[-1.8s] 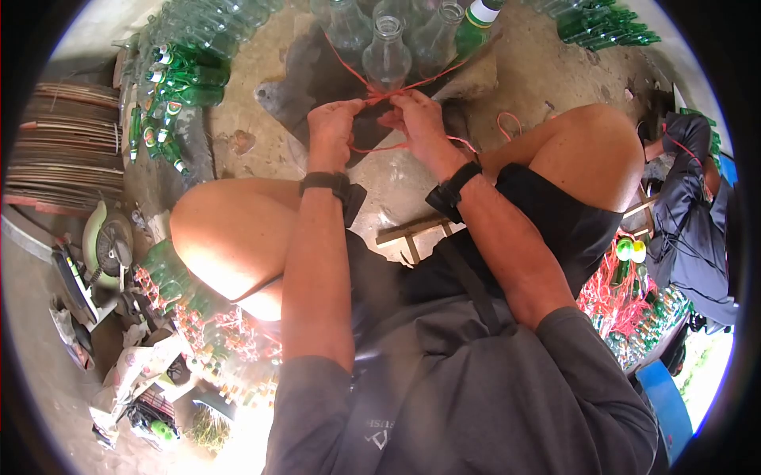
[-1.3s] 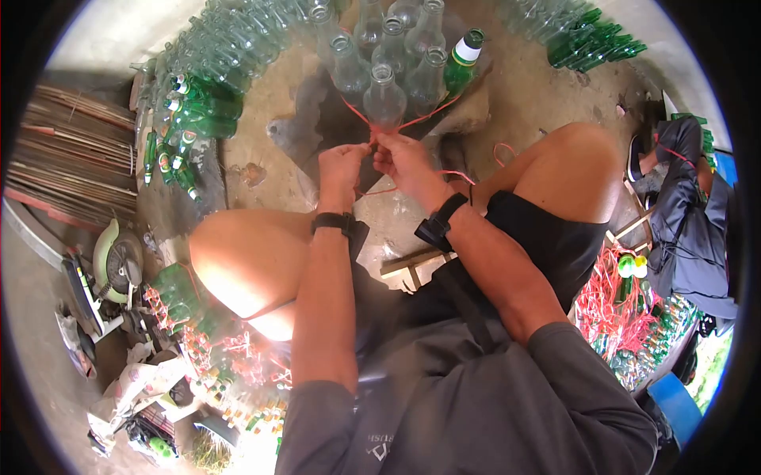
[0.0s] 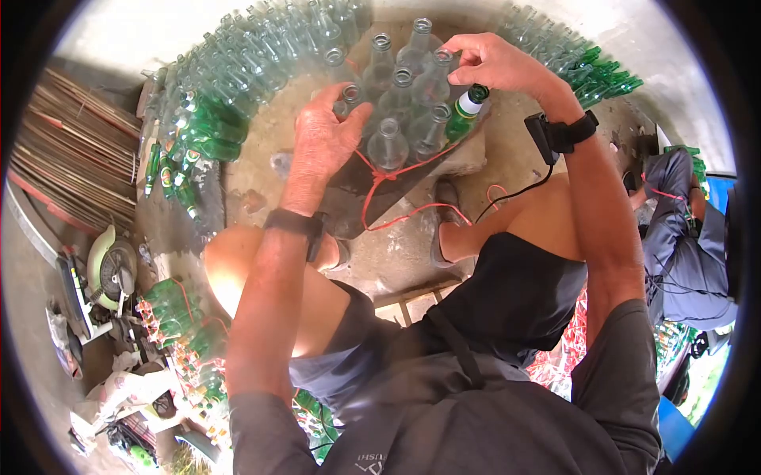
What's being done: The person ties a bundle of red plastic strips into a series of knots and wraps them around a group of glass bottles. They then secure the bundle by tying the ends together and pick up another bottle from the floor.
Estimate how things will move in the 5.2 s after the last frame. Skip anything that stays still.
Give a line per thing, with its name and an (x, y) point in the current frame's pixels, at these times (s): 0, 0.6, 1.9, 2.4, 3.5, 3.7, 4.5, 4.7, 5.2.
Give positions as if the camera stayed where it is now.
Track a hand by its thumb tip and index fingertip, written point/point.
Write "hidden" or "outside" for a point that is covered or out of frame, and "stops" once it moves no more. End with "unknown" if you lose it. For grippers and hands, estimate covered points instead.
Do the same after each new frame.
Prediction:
clear glass bottle: (433, 83) (433, 85) (436, 84) (437, 82) (446, 80) (446, 80) (457, 52) stops
left hand: (368, 110)/(352, 93) (372, 107)/(359, 99) (360, 111)/(348, 102) (362, 113)/(348, 103) (354, 113)/(345, 105) (351, 114)/(342, 106) (356, 118)/(342, 105) stops
right hand: (453, 79)/(444, 55) (433, 86)/(432, 70) (445, 76)/(439, 64) (446, 76)/(440, 62) (458, 70)/(456, 57) (460, 71)/(460, 57) (404, 77)/(410, 49) (397, 95)/(398, 71) (389, 94)/(392, 80)

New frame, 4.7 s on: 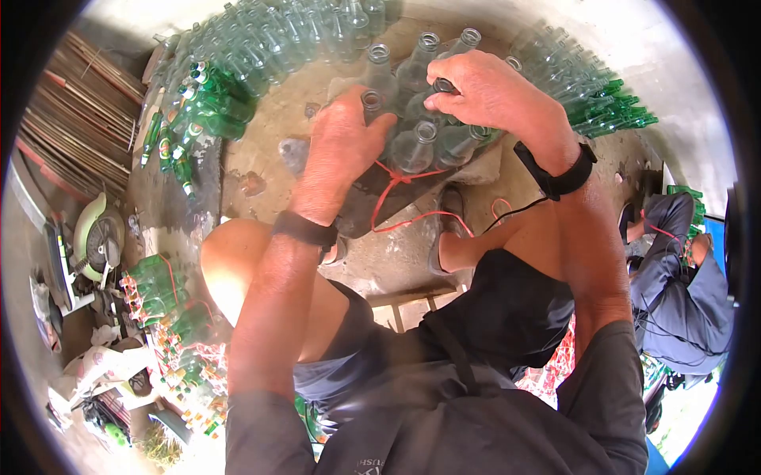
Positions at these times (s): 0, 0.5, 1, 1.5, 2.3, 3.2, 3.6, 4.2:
green glass bottle: (220, 125) (220, 125) (220, 125) (220, 125) (220, 125) (220, 125) (226, 139) (197, 117)
clear glass bottle: (505, 70) (505, 70) (505, 70) (505, 70) (505, 70) (477, 77) (454, 58) (496, 87)
left hand: (387, 116)/(372, 98) (392, 118)/(375, 99) (393, 116)/(371, 97) (388, 127)/(369, 93) (191, 114)/(186, 110) (204, 122)/(195, 124) (200, 132)/(193, 134) (138, 104)/(132, 101)
right hand: (436, 101)/(439, 76) (429, 99)/(432, 84) (423, 97)/(431, 83) (424, 106)/(429, 74) (474, 60)/(477, 48) (529, 79)/(525, 65) (493, 48)/(492, 40) (506, 21)/(501, 28)

